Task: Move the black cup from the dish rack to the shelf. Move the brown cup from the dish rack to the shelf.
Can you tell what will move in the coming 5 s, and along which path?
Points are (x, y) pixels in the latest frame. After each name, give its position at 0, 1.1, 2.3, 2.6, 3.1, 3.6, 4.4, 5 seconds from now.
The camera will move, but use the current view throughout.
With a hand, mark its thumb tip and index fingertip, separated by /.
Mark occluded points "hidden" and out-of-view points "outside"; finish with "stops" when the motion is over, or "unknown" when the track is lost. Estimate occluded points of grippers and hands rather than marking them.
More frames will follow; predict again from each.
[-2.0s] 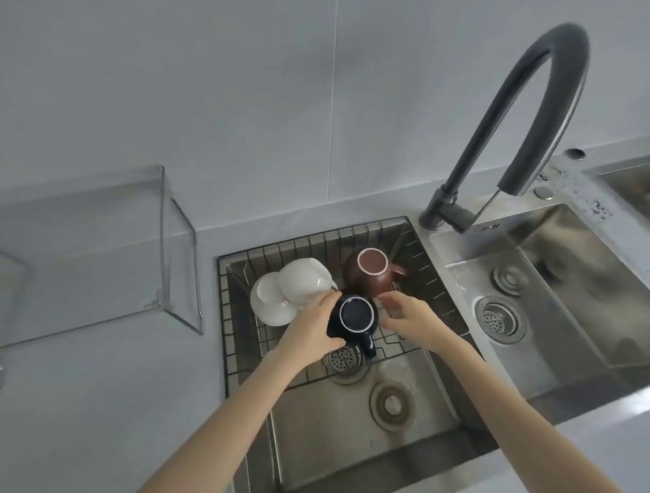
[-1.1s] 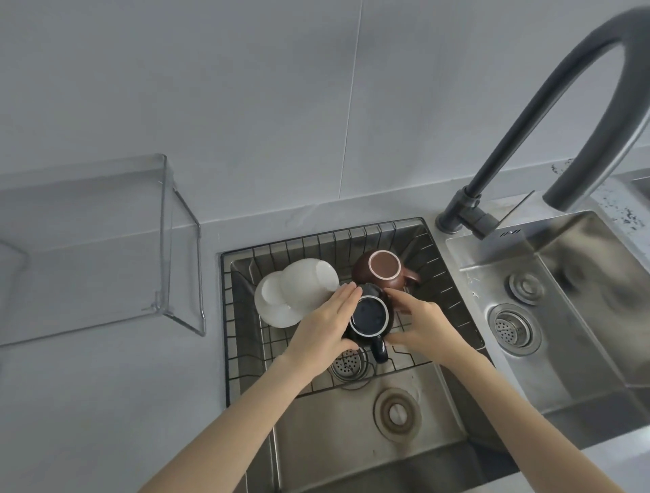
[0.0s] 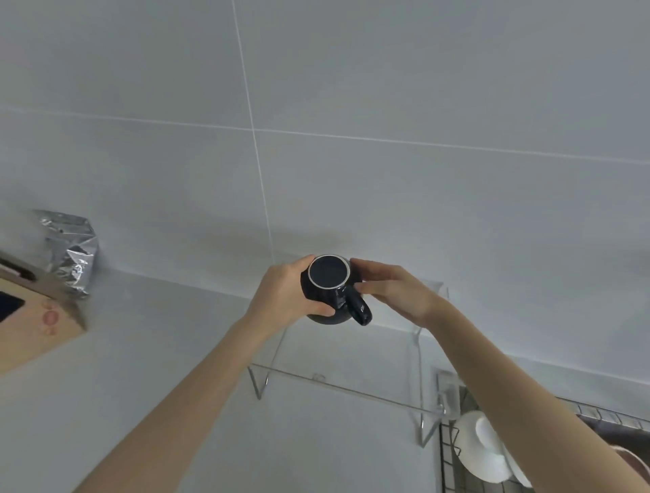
black cup: (330, 289) (305, 282) hidden hidden hidden (302, 280) stops
brown cup: (634, 465) (634, 465) (623, 479) (614, 476) (636, 465) (500, 324) (401, 300) (401, 298)
left hand: (334, 314)/(331, 266) (303, 295)/(295, 254) outside/(612, 462) outside/(588, 438) outside/(610, 432) (526, 371)/(493, 300) (403, 325)/(401, 283) (521, 364)/(508, 302)
right hand: (358, 291)/(340, 270) (323, 275)/(322, 264) outside outside/(630, 452) outside/(649, 439) (517, 354)/(519, 321) (398, 303)/(416, 297) (524, 328)/(518, 312)

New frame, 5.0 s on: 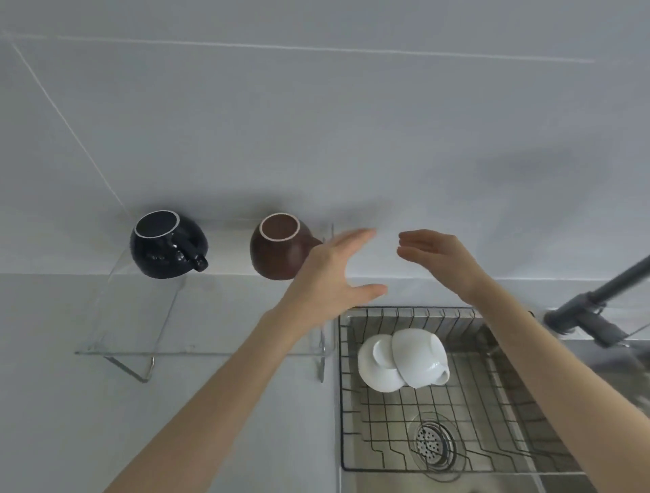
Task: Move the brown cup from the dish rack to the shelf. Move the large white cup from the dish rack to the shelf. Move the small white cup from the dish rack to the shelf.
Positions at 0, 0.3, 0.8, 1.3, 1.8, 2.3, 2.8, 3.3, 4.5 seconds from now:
large white cup: (418, 357) (424, 357) (420, 357) (428, 316) (220, 287) (155, 299) (154, 300) (147, 305) (147, 305)
small white cup: (380, 363) (380, 363) (380, 363) (380, 363) (380, 363) (380, 363) (380, 363) (380, 363) (404, 353)
left hand: (386, 289)/(374, 229) (438, 370)/(423, 314) (437, 379)/(421, 323) (452, 351)/(414, 276) (232, 335)/(188, 278) (147, 339)/(115, 288) (144, 341)/(114, 301) (290, 308)/(249, 231) (414, 384)/(383, 331)
right hand: (397, 253)/(396, 237) (462, 353)/(462, 323) (436, 381)/(433, 349) (449, 352)/(450, 308) (203, 327)/(226, 282) (111, 329)/(162, 294) (116, 326)/(146, 295) (294, 259)/(284, 240) (408, 386)/(406, 341)

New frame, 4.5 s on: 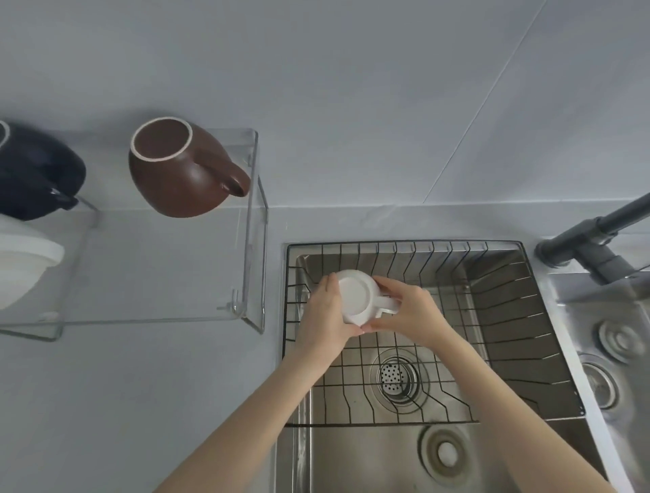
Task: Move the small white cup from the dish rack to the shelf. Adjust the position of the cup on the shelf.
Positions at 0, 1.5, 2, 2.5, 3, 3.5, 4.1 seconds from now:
brown cup: (181, 168) (181, 168) (181, 168) (180, 168) (191, 168) (200, 167) (200, 167)
small white cup: (355, 298) (131, 265) (120, 272) (120, 262) stops
left hand: (368, 330)/(337, 271) (156, 301)/(118, 251) (143, 286)/(132, 220) (94, 138)/(125, 144) (77, 152)/(143, 157) outside outside
right hand: (360, 333)/(366, 280) (157, 297)/(158, 226) (171, 275)/(192, 216) (219, 176)/(211, 156) (240, 163)/(232, 149) outside/(19, 137) (15, 156)/(27, 164)

